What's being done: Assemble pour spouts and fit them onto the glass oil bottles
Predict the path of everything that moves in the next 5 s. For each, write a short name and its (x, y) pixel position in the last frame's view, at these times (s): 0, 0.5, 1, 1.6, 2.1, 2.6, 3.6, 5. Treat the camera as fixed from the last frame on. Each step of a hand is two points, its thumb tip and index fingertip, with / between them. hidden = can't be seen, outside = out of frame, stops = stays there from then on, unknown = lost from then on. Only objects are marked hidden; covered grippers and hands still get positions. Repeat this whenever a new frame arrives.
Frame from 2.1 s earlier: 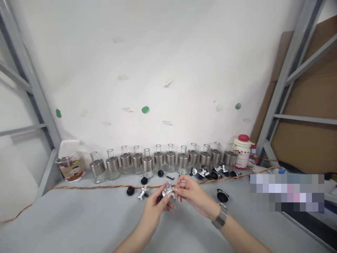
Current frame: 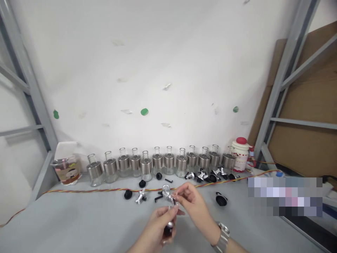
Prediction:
silver pour spout with black stopper: (169, 223) (170, 211) hidden hidden hidden hidden hidden hidden
black spout lever: (174, 201) (175, 207) (177, 204) (175, 208) (175, 208) (172, 210) (170, 210) (176, 213)
left hand: (177, 204)/(180, 214) (177, 215)/(179, 217) (174, 211)/(169, 191) (175, 217)/(172, 190) (172, 213)/(176, 211) (173, 213)/(177, 212) (170, 212)/(176, 213) (171, 214)/(176, 221)
right hand: (175, 193)/(179, 193) (176, 199)/(176, 205) (183, 195)/(186, 203) (181, 200)/(184, 209) (179, 196)/(182, 207) (178, 200)/(181, 205) (177, 204)/(178, 205) (181, 215)/(175, 216)

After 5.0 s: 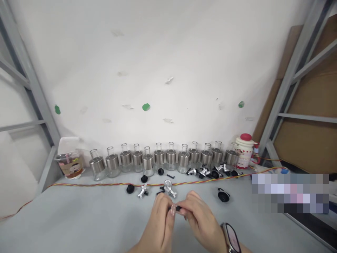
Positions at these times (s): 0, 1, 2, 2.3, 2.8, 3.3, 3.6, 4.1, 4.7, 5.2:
silver pour spout with black stopper: hidden hidden (163, 203) (168, 203) (174, 196) (183, 183) (188, 176) stops
silver pour spout body: (172, 192) (172, 192) (172, 192) (172, 192) (172, 192) (172, 192) (166, 192) (171, 186) (166, 198) (167, 202)
black ribbed stopper: (130, 188) (130, 188) (130, 188) (130, 188) (130, 188) (130, 188) (134, 183) (140, 174) (161, 196) (163, 200)
black spout lever: (177, 208) (176, 207) (168, 203) (171, 200) hidden hidden hidden hidden hidden hidden
left hand: (173, 209)/(178, 216) (171, 205)/(176, 216) (172, 191)/(163, 205) (167, 188)/(169, 202) (166, 191)/(170, 190) (143, 175)/(140, 165) (140, 176)/(141, 172) (139, 172)/(139, 179) (160, 185)/(163, 195) (163, 191)/(167, 200)
right hand: (183, 210)/(177, 210) (181, 207)/(178, 210) (183, 195)/(181, 206) (174, 202)/(178, 213) (178, 187)/(180, 198) (183, 173)/(184, 175) (171, 195)/(171, 193) (172, 187)/(175, 189) (171, 202)/(168, 207) (172, 206)/(168, 212)

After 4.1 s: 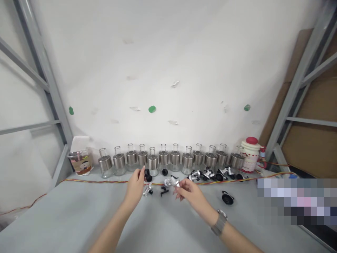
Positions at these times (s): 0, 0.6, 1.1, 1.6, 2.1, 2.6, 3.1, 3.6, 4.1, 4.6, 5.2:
silver pour spout body: (176, 185) (172, 196) (172, 200) (170, 189) (173, 197) (174, 201) (176, 206) (176, 199) (178, 202) (180, 207) (166, 188)
black ribbed stopper: (146, 173) (166, 194) (168, 199) (164, 186) (169, 189) (173, 193) (174, 198) (173, 192) (174, 196) (176, 196) (162, 184)
left hand: (145, 171)/(144, 178) (165, 184)/(168, 194) (168, 190)/(171, 199) (168, 189)/(163, 191) (169, 193)/(167, 188) (173, 200)/(172, 194) (170, 202)/(173, 203) (175, 198)/(173, 190) (178, 201)/(174, 197) (175, 201)/(173, 211) (168, 184)/(166, 182)
right hand: (176, 187)/(180, 189) (175, 201)/(173, 206) (176, 205)/(173, 210) (173, 192)/(170, 199) (175, 215)/(171, 197) (175, 209)/(174, 200) (179, 210)/(177, 208) (178, 204)/(170, 191) (181, 203)/(173, 199) (180, 203)/(181, 208) (176, 188)/(173, 180)

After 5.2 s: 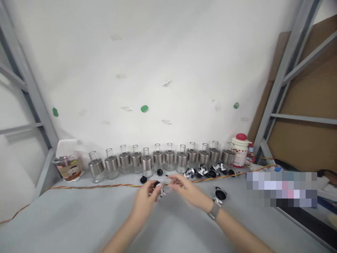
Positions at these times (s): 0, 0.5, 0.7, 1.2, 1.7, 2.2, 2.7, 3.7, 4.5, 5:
silver pour spout body: (160, 190) (152, 186) (153, 189) (159, 190) (159, 189) (167, 201) (169, 206) (173, 211) (169, 214) (162, 207)
black ribbed stopper: (156, 185) hidden hidden hidden (154, 189) (160, 206) (163, 207) (166, 213) hidden hidden
black spout lever: (168, 176) (168, 175) (174, 182) (177, 184) (175, 193) (173, 202) (176, 204) (180, 209) (177, 206) hidden
left hand: (162, 185)/(160, 183) (153, 175)/(154, 181) (152, 175)/(156, 184) (161, 181)/(161, 186) (163, 182)/(163, 186) (166, 186)/(167, 203) (182, 211)/(174, 210) (186, 212)/(177, 214) (173, 198)/(170, 213) (177, 203)/(166, 210)
right hand: (170, 188)/(168, 180) (169, 174)/(170, 176) (173, 177)/(176, 185) (181, 180)/(181, 180) (179, 185)/(182, 186) (178, 190)/(179, 190) (180, 192)/(180, 192) (188, 207)/(186, 197) (183, 204)/(180, 192) (186, 190)/(181, 183)

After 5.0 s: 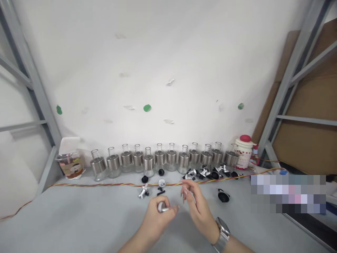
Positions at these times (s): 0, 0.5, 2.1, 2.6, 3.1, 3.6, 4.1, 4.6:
silver pour spout body: (163, 208) (147, 186) (146, 185) (168, 198) (170, 200) (170, 200) (169, 199) (162, 195)
black spout lever: hidden hidden hidden (175, 199) (176, 201) (175, 202) (174, 199) (166, 195)
left hand: (179, 204)/(167, 211) (152, 175)/(152, 184) (150, 175)/(151, 179) (171, 201)/(170, 198) (172, 203)/(170, 201) (171, 203)/(171, 201) (169, 201)/(169, 200) (167, 194)/(163, 197)
right hand: (187, 191)/(182, 183) (171, 194)/(166, 192) (154, 186)/(151, 189) (177, 181)/(180, 187) (174, 187)/(179, 194) (172, 188)/(178, 195) (179, 190)/(172, 199) (180, 187)/(171, 185)

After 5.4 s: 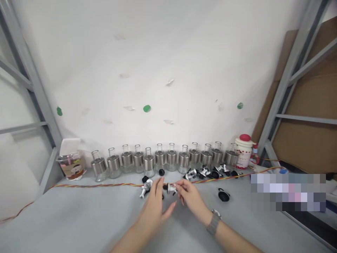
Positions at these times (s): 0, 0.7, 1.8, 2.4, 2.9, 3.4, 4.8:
silver pour spout body: (171, 188) (181, 176) (177, 177) (179, 176) stops
silver pour spout body: (144, 190) hidden hidden (148, 182) (162, 188) (169, 200) (162, 196)
black ribbed stopper: (162, 172) (162, 172) (162, 172) (160, 170) (177, 184) (174, 198) (166, 196)
left hand: (170, 201)/(165, 178) (150, 185)/(151, 171) (148, 188)/(148, 181) (149, 181)/(151, 174) (161, 180)/(165, 180) (171, 190)/(172, 189) (170, 186)/(167, 195)

